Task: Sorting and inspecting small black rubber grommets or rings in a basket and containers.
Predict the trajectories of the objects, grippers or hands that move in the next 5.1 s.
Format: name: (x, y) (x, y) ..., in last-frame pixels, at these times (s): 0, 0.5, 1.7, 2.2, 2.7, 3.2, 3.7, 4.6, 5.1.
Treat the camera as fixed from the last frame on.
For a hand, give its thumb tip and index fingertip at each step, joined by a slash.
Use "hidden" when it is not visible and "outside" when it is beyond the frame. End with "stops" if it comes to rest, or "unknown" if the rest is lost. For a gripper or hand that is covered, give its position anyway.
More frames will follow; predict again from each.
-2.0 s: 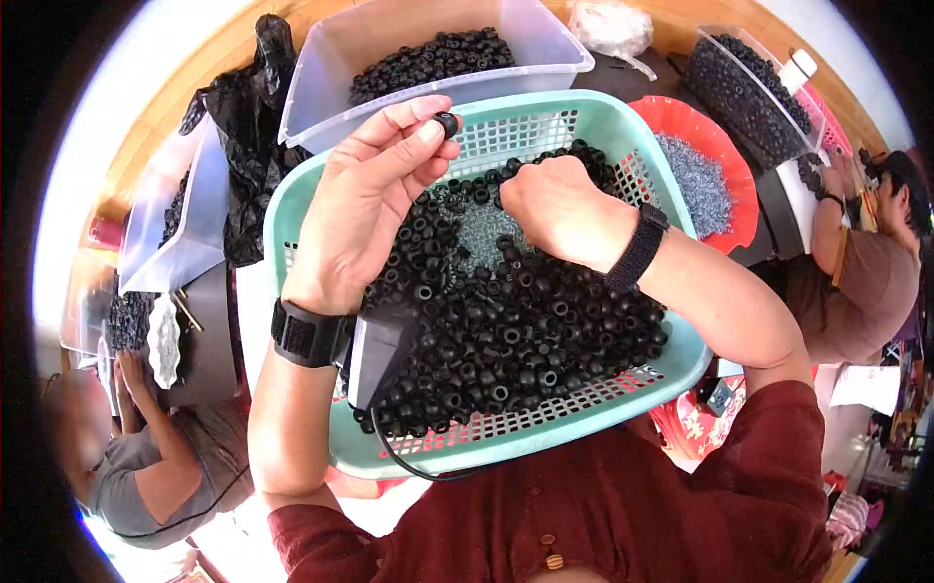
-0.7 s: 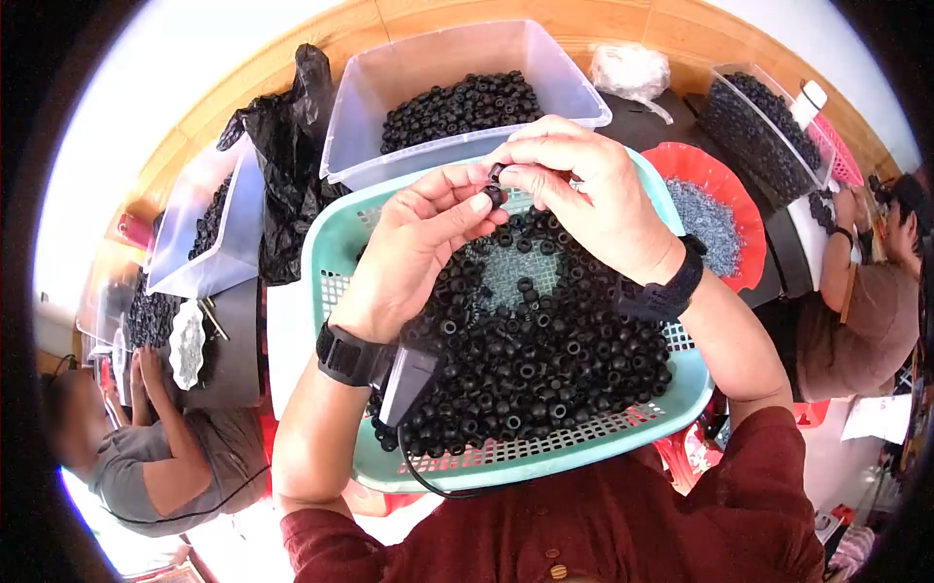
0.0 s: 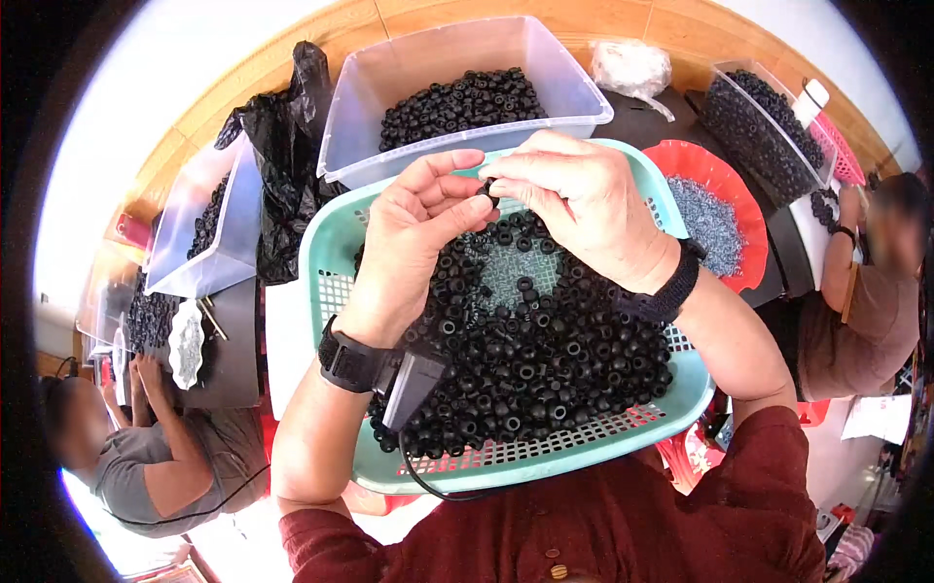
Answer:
left hand: (485, 201)/(478, 160) (483, 204)/(473, 163) (471, 200)/(467, 173) (457, 180)/(495, 181) (462, 183)/(497, 181) (459, 185)/(503, 176) (461, 184)/(489, 188) (451, 179)/(490, 188) (456, 186)/(488, 173)
right hand: (506, 189)/(504, 179) (508, 190)/(502, 183) (492, 217)/(481, 172) (488, 212)/(493, 165) (492, 216)/(494, 168) (491, 222)/(489, 165) (490, 216)/(486, 162) (492, 220)/(477, 168) (499, 209)/(479, 157)

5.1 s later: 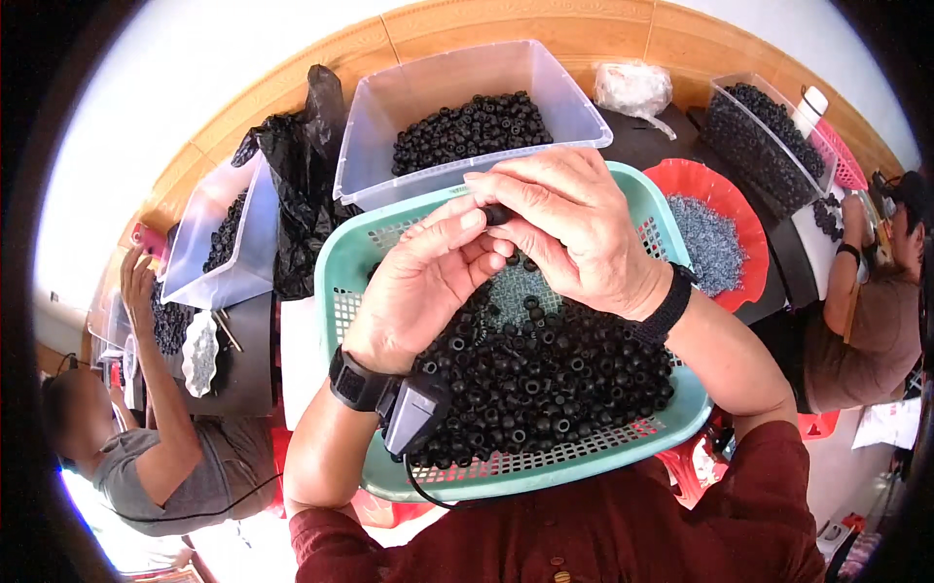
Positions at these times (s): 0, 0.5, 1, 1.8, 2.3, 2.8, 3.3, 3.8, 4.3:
left hand: (463, 210)/(493, 198) (475, 215)/(500, 198) (483, 232)/(508, 206) outside/(687, 511) outside/(639, 557) outside/(627, 566) outside (496, 225)/(512, 218) (466, 235)/(483, 226)
right hand: (503, 232)/(484, 184) (511, 229)/(507, 201) (516, 240)/(511, 209) (552, 138)/(556, 138) (530, 160)/(542, 160) (535, 165)/(548, 164) (530, 239)/(532, 238) (527, 254)/(531, 254) (503, 247)/(502, 229)

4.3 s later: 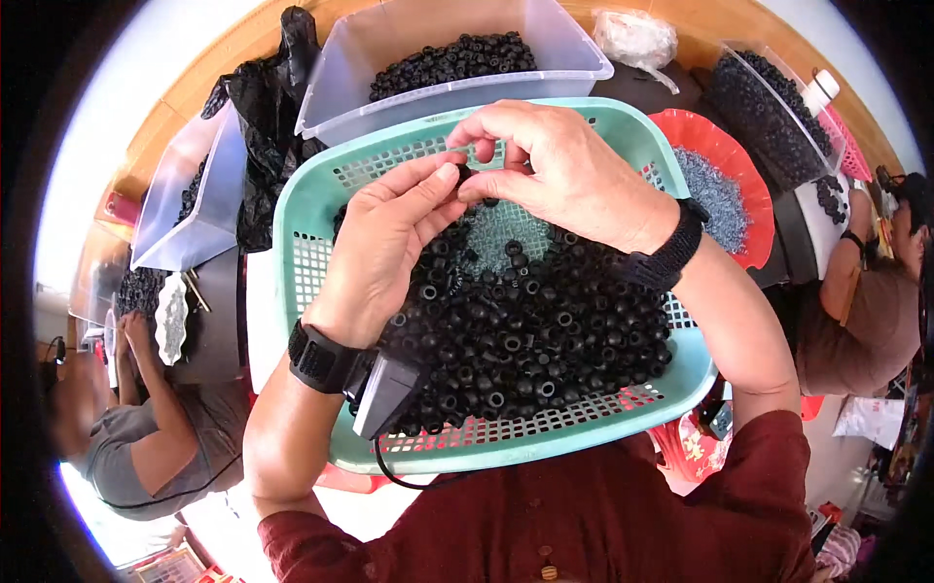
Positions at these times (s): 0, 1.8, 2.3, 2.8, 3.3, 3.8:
black rubber grommet: (464, 175) (452, 166) (396, 137) (435, 121) (428, 120) (421, 119)
left hand: (441, 168)/(462, 160) (432, 170)/(447, 141) (379, 145)/(400, 116) (417, 130)/(433, 105) (443, 104)/(447, 94) (401, 125)/(416, 102)
right hand: (483, 182)/(483, 162) (487, 168)/(484, 155) (495, 158)/(488, 143) (510, 213)/(471, 206) (471, 199)/(458, 197) (458, 141)/(450, 137)

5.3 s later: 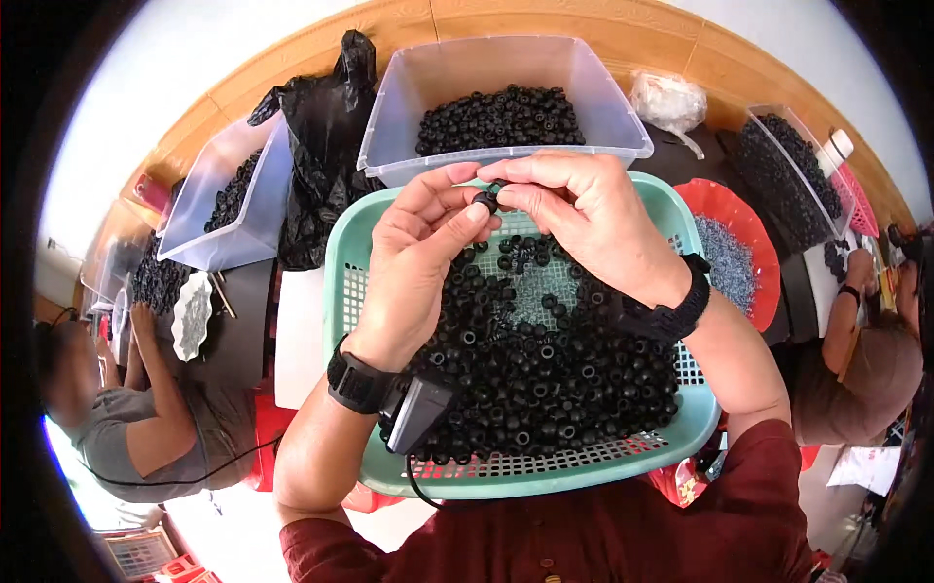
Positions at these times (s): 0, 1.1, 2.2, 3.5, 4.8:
left hand: (478, 208)/(477, 170) (492, 218)/(496, 195) (482, 217)/(484, 192) (484, 218)/(487, 196) (469, 215)/(472, 200)
right hand: (510, 192)/(495, 176) (508, 200)/(531, 204) (518, 205)/(514, 197) (512, 211)/(515, 218) (494, 242)/(500, 216)

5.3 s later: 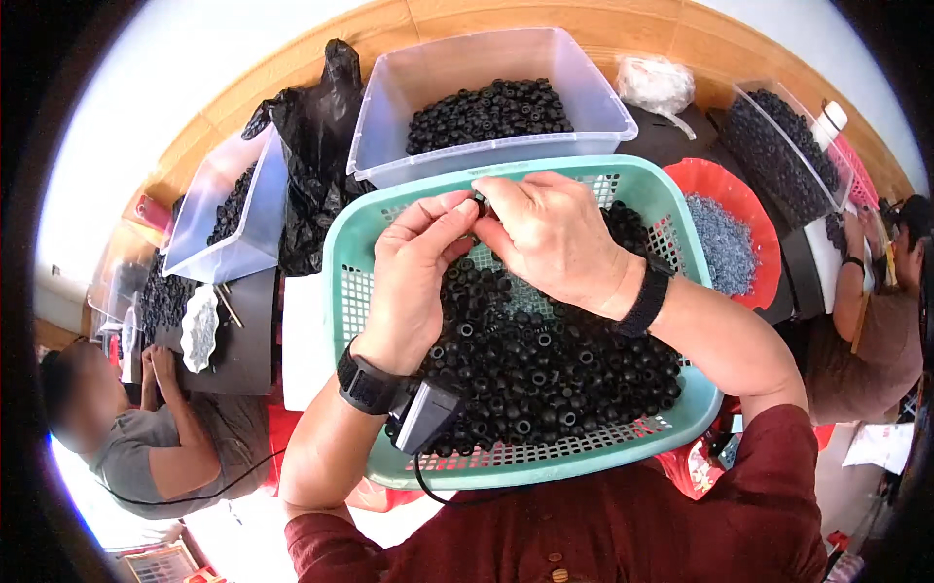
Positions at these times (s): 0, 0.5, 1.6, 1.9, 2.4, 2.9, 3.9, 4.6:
black rubber grommet: (479, 204) hidden (465, 187) (476, 200) (486, 189) (491, 200) (489, 211) hidden
left hand: (462, 208)/(468, 195) (461, 208)/(477, 201) (454, 192)/(464, 174) (464, 199)/(476, 178) (472, 207)/(474, 176) (483, 207)/(484, 187) (483, 220)/(494, 188) (477, 205)/(490, 191)
right hand: (487, 225)/(486, 194) (493, 233)/(482, 202) (477, 156)/(500, 222) (470, 169)/(510, 225) (484, 159)/(530, 209) (484, 171)/(534, 211) (479, 182)/(548, 217) (479, 181)/(536, 210)

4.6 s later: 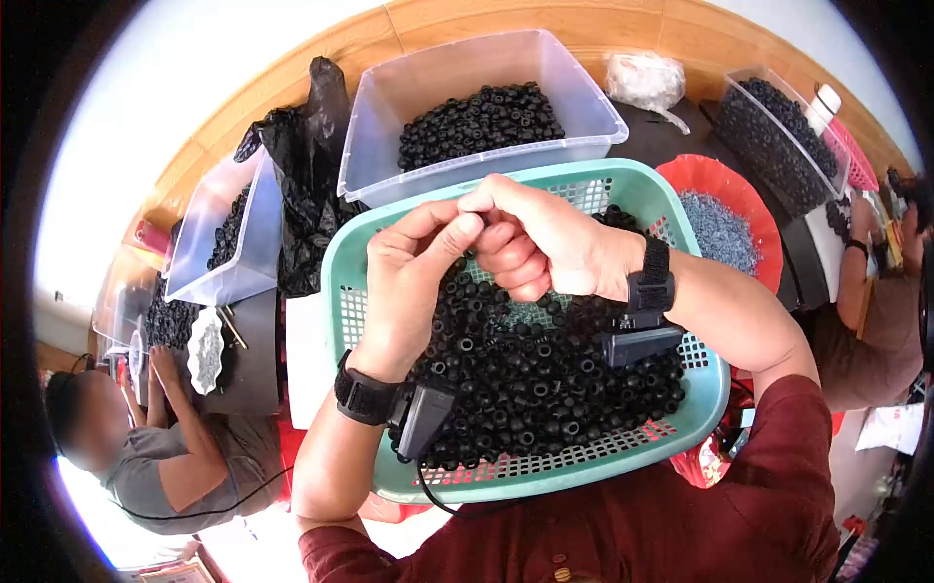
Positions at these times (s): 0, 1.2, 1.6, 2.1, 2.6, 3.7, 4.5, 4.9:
black rubber grommet: hidden (448, 205) (467, 220) (470, 222) (464, 226) (466, 206) (479, 206) (470, 203)
left hand: (467, 222)/(479, 206) (429, 202)/(451, 189) (449, 217)/(467, 201) (467, 228)/(450, 190) (462, 236)/(424, 196) (464, 214)/(480, 201) (457, 205)/(476, 191) (437, 206)/(468, 190)
right hand: (466, 198)/(527, 223) (472, 182)/(484, 190) (475, 205)/(459, 196) (477, 208)/(467, 202) (478, 246)/(457, 214) (478, 225)/(458, 196) (488, 218)/(456, 187) (482, 217)/(457, 177)

